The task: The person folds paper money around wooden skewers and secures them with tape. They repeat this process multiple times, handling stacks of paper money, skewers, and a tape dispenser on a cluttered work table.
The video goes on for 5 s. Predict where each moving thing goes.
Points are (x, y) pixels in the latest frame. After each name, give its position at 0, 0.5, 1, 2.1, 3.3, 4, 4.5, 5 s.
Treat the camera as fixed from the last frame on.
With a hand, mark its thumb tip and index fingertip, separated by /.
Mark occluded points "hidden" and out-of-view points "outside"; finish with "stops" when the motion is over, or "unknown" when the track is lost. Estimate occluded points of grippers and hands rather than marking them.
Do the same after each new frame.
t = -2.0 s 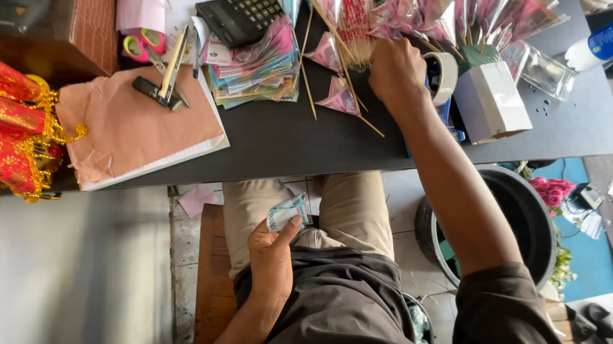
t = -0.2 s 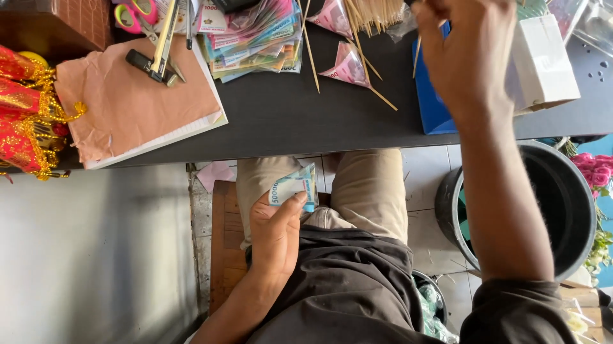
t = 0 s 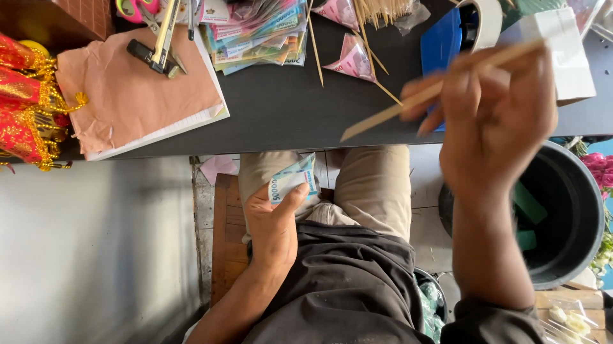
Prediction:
folded blue 50000 banknote: (293, 181) (308, 192) (319, 199) (310, 203) (306, 199) (294, 198) (292, 198) (298, 196)
wooden skewer: (443, 88) (401, 136) (395, 121) (405, 135) (398, 138) (380, 138) (373, 137) (377, 132)
blue tape dispenser: (450, 48) (450, 48) (450, 48) (450, 48) (450, 48) (450, 48) (491, 80) (500, 84)
left hand: (305, 188)/(302, 185) (321, 202)/(317, 193) (331, 207)/(327, 191) (325, 210)/(318, 193) (329, 202)/(318, 187) (311, 199)/(305, 189) (310, 199)/(305, 196) (315, 197)/(308, 193)
right hand: (457, 67)/(452, 78) (395, 135)/(402, 127) (388, 112)/(399, 111) (358, 172)/(368, 164) (354, 174)/(364, 153) (490, 87)/(474, 93) (511, 99)/(513, 112) (491, 130)/(498, 145)

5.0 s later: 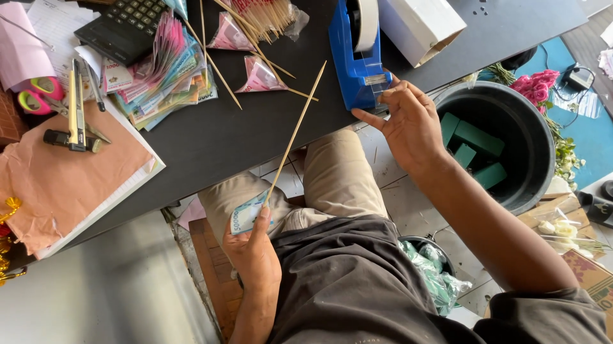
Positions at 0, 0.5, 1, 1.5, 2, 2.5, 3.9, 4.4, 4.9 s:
folded blue 50000 banknote: (249, 214) (252, 214) (245, 213) (256, 211) (258, 211) (258, 213) (257, 224) (255, 226) (252, 216)
wooden skewer: (297, 131) (298, 130) (290, 126) (333, 115) (333, 115) (332, 113) (324, 113) (326, 118) (315, 109)
piece of clear tape: (380, 98) (372, 103) (388, 101) (282, 214) (275, 205) (276, 204) hidden hidden hidden
left hand: (265, 209)/(257, 208) (267, 210)/(259, 207) (259, 210)/(253, 209) (279, 209)/(262, 196) (282, 208)/(268, 195) (279, 209)/(269, 197) (280, 215)/(265, 205) (276, 217)/(248, 213) (273, 214)/(263, 202)
right hand: (385, 94)/(394, 105) (376, 102)/(381, 114) (386, 109)/(389, 115) (288, 215)/(285, 211) (276, 204)/(284, 210) (277, 200)/(289, 206) (263, 196)/(290, 135) (269, 196)/(292, 128) (264, 200)/(271, 137)

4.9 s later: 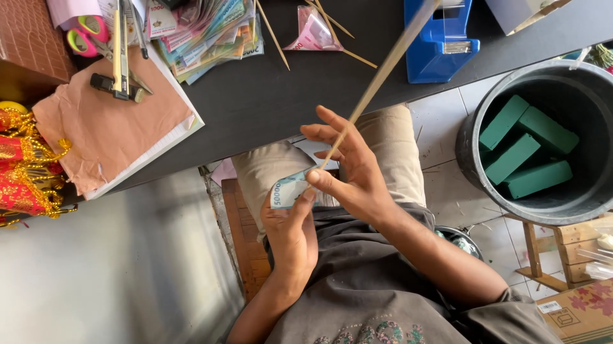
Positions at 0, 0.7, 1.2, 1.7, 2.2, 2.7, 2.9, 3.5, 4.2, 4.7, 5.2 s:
folded blue 50000 banknote: (290, 190) (314, 199) (328, 206) (297, 193) (290, 191) (276, 183) (266, 185) (283, 162) (285, 181) (288, 186) (286, 177)
wooden skewer: (379, 78) (343, 91) (387, 108) (414, 125) (393, 136) (385, 145) (354, 156) (337, 181) (334, 191) (342, 188) (348, 184)
left hand: (312, 191)/(303, 177) (314, 198)/(311, 181) (329, 210)/(328, 194) (326, 204)/(246, 175) (300, 202)/(248, 166) (291, 186)/(226, 162) (282, 176)/(229, 150) (290, 189)/(233, 138) (280, 188)/(288, 159) (297, 189)/(311, 188) (302, 188)/(312, 183)
right hand: (308, 177)/(323, 106) (333, 181)/(336, 102) (365, 169)/(335, 129) (378, 144)/(365, 156) (368, 145)/(354, 154) (355, 157)/(343, 157) (340, 195)/(338, 176) (334, 193)/(331, 186) (341, 193)/(334, 190) (354, 190)/(346, 190) (359, 187)/(350, 190)

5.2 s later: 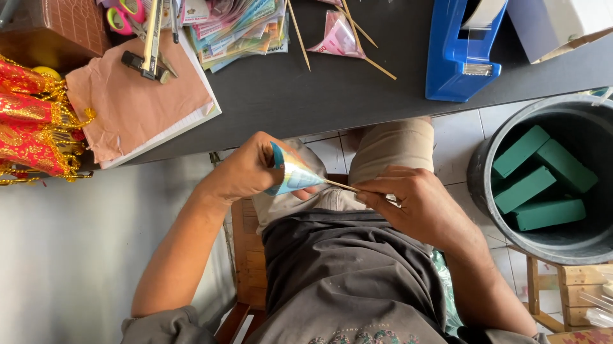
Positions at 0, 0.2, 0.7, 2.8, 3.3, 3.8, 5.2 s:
wooden skewer: (351, 188) (347, 188) (343, 190) hidden hidden hidden outside
left hand: (306, 185)/(316, 182) (308, 182)/(315, 180) (292, 172)/(310, 161) unknown

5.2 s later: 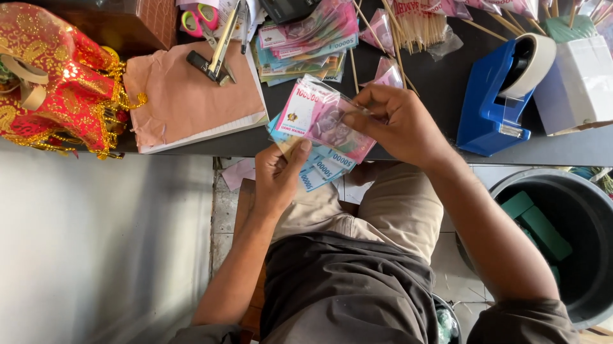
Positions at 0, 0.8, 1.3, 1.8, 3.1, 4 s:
pink 100000 banknote: (328, 118) (311, 23) (280, 70) (292, 32) stops
small bunch of blue 50000 banknotes: (314, 164) (329, 199) (326, 201) (322, 200) (322, 171) (317, 111)
blue 50000 banknote: hidden (338, 187) (332, 190) (328, 190) (328, 155) (392, 189)
left hand: (306, 142)/(300, 171) (323, 192)/(330, 186) (319, 192)/(325, 191) (318, 190)/(320, 189) (326, 160)/(317, 183) (326, 150)/(351, 152)
right hand: (348, 119)/(348, 115) outside/(333, 3) (290, 63)/(292, 50) (288, 36)/(277, 37) (348, 165)/(355, 160) (421, 175)/(408, 173)

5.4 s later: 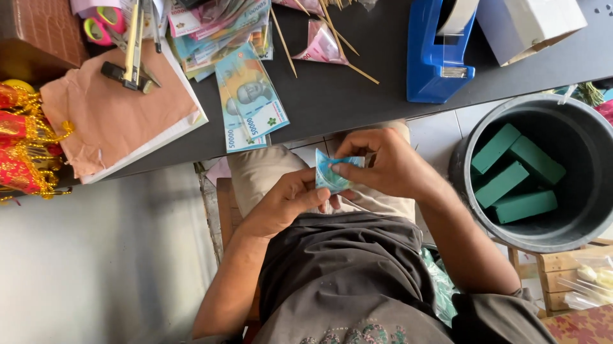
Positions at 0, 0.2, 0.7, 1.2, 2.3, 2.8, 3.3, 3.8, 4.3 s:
blue 50000 banknote: (334, 173) (327, 166) (323, 166) (316, 162) (268, 195) (257, 190) (258, 186) (269, 175) (272, 173)
wooden skewer: hidden hidden hidden hidden hidden (367, 5) (379, 75) (337, 47) (391, 88)
left hand: (324, 190)/(344, 181) (320, 183)/(334, 171) (315, 185)/(334, 169) (305, 215)/(299, 194) (274, 203)/(272, 198) (264, 199)/(262, 184) (263, 194)/(263, 182) (274, 185)/(265, 173) (280, 183)/(273, 167)
right hand: (339, 169)/(337, 164) (339, 164)/(338, 162) (329, 162)/(327, 155) (331, 154)/(334, 158) (347, 11)/(357, 17) (384, 20)/(389, 25) (436, 38)/(434, 45) (320, 70)/(324, 68) (358, 116)/(358, 107)

